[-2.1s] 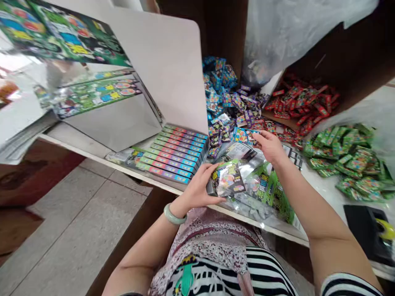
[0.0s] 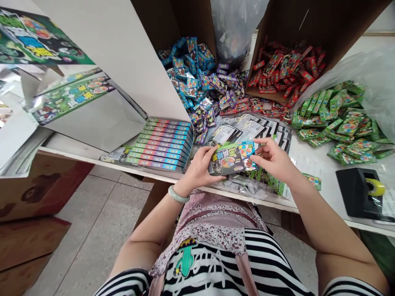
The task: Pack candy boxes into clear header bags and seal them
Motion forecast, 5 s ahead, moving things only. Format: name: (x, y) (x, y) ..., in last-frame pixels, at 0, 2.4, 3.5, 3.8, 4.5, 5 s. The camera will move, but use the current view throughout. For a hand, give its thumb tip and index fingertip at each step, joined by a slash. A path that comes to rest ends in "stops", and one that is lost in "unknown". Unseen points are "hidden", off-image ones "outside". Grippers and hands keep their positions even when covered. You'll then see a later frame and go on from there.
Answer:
clear header bag with black and green printed card: (231, 160) (221, 200) (224, 190) (227, 189) (226, 187) (228, 193)
left hand: (224, 177)/(218, 146) (217, 171)/(222, 162) (220, 169)/(218, 168) (221, 166)/(219, 164) (221, 165)/(218, 163) (230, 169)/(225, 169)

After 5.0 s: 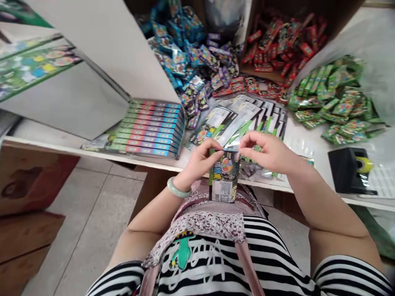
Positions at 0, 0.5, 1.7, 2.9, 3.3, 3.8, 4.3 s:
clear header bag with black and green printed card: (225, 175) (218, 176) (176, 129) (102, 72) (116, 87) (138, 101) (148, 104)
left hand: (226, 151)/(221, 151) (222, 150)/(217, 151) (177, 156)/(188, 148) (150, 119)/(148, 108) (147, 120)/(147, 112) (131, 114)/(125, 98) (135, 116)/(139, 109)
right hand: (241, 151)/(244, 152) (222, 147)/(224, 148) (181, 124)/(182, 114) (125, 76)/(115, 58) (137, 90)/(124, 77) (160, 106)/(149, 98) (148, 120)/(143, 111)

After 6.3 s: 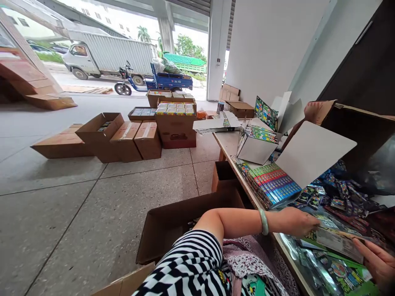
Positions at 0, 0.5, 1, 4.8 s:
clear header bag with black and green printed card: (336, 238) (328, 219) (313, 253) (302, 240)
left hand: (311, 227)/(314, 226) (320, 212)/(320, 213) (311, 242)/(317, 216) (324, 229)/(307, 223)

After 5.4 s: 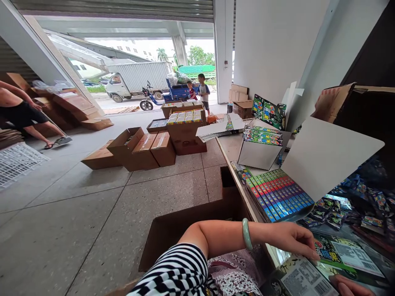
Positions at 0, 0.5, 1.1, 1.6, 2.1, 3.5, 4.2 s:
clear header bag with black and green printed card: (299, 280) (296, 291) (308, 295) outside outside outside (343, 270)
left hand: (332, 273)/(311, 257) (317, 272)/(307, 264) (320, 267)/(315, 262) (331, 264)/(326, 252) (330, 271)/(328, 263) outside/(350, 288) (328, 237)/(327, 226)

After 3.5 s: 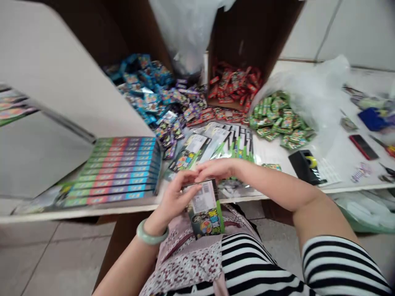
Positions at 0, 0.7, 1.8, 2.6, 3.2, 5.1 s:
clear header bag with black and green printed card: (204, 209) (197, 164) (205, 163) (204, 168) (206, 173) hidden
green candy box: hidden (289, 119) (237, 151) (228, 166) (229, 170) hidden
left hand: (203, 182)/(198, 176) (176, 159)/(170, 153) (202, 176)/(202, 150) (203, 182)/(197, 150) (205, 188)/(200, 154) unknown

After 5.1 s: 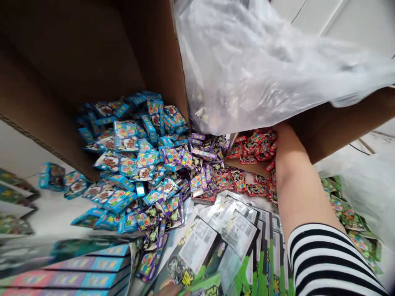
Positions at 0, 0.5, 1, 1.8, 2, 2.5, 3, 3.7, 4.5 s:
bunch of red candy boxes: hidden (260, 162) (265, 198) (262, 195) stops
red candy box: hidden hidden hidden (278, 290) (281, 293) outside hidden hidden hidden
purple candy box: hidden hidden hidden hidden hidden hidden hidden (235, 212) outside

